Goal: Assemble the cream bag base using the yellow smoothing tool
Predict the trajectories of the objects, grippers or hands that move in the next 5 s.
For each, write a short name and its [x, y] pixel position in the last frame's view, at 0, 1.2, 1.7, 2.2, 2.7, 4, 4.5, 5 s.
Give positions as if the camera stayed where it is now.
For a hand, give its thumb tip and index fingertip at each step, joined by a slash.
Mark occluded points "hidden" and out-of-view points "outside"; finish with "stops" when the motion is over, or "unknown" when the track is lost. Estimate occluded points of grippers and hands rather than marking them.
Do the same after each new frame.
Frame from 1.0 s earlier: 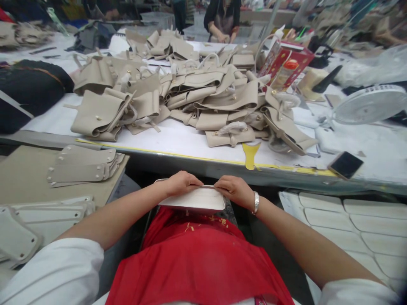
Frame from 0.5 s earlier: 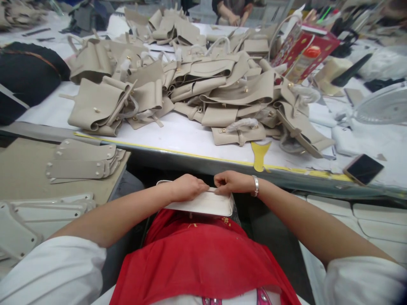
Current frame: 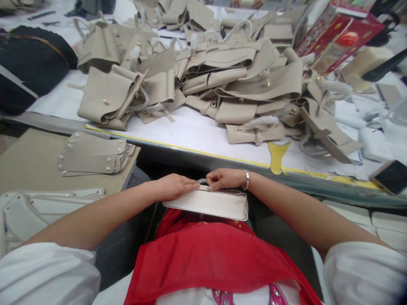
cream bag with base panel: [206, 202] [205, 204] [205, 203] [204, 201] [202, 199] [199, 195] [199, 196] [205, 205]
left hand: [188, 190]/[200, 189] [194, 216]/[197, 213] [192, 217]/[199, 213] [195, 213]/[193, 214] [192, 206]/[191, 208] [172, 201]/[168, 201] [163, 197]/[165, 196] [173, 204]/[176, 183]
right hand: [208, 192]/[214, 188] [229, 227]/[228, 225] [236, 224]/[233, 221] [234, 217]/[245, 211] [225, 213]/[222, 230] [188, 200]/[180, 213] [171, 196]/[164, 210] [172, 208]/[165, 239]

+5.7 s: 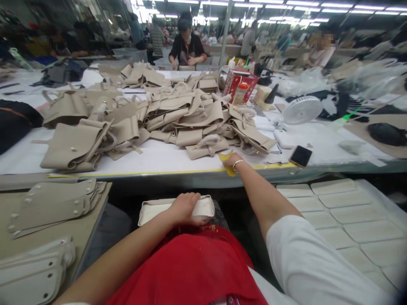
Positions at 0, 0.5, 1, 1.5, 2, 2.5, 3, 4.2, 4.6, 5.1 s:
cream bag with base panel: [173, 210] [180, 211] [179, 212] [179, 213] [178, 214] [179, 214] [181, 209] [169, 212] [164, 211] [168, 211]
yellow smoothing tool: [227, 162] [236, 199] [216, 200] [215, 203] [214, 203] [205, 202] [204, 189] [209, 211] [204, 201] [218, 182]
left hand: [203, 223]/[201, 197] [209, 189]/[209, 197] [204, 180]/[206, 188] [204, 189]/[200, 200] [200, 193]/[195, 204] [188, 195]/[187, 201] [187, 210]/[183, 194] [198, 221]/[203, 192] [198, 222]/[198, 188] [189, 224]/[187, 191]
right hand: [224, 163]/[230, 159] [231, 197]/[233, 202] [209, 191]/[215, 196] [205, 192]/[211, 196] [201, 193]/[208, 196] [190, 192]/[197, 194] [196, 184]/[202, 185] [208, 202]/[213, 206] [198, 194]/[203, 194] [208, 175]/[201, 185]

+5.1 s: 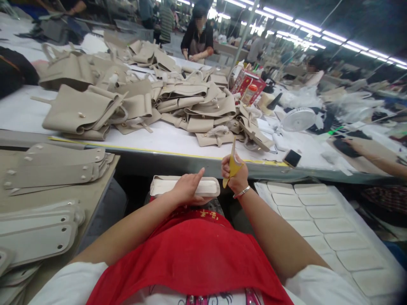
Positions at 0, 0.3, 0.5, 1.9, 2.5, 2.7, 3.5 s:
yellow smoothing tool: [233, 165] [223, 170] [234, 166] [230, 161] [175, 173] [165, 171] [164, 173]
left hand: [203, 199]/[204, 170] [205, 198]/[203, 170] [207, 198]/[203, 170] [142, 184]/[144, 183] [149, 176]/[157, 173] [147, 177]/[158, 175] [145, 176]/[159, 175]
right hand: [232, 154]/[220, 164] [224, 157]/[217, 168] [230, 154]/[221, 165] [225, 153]/[218, 162] [168, 166]/[179, 170] [155, 168]/[165, 169] [149, 169]/[159, 173]

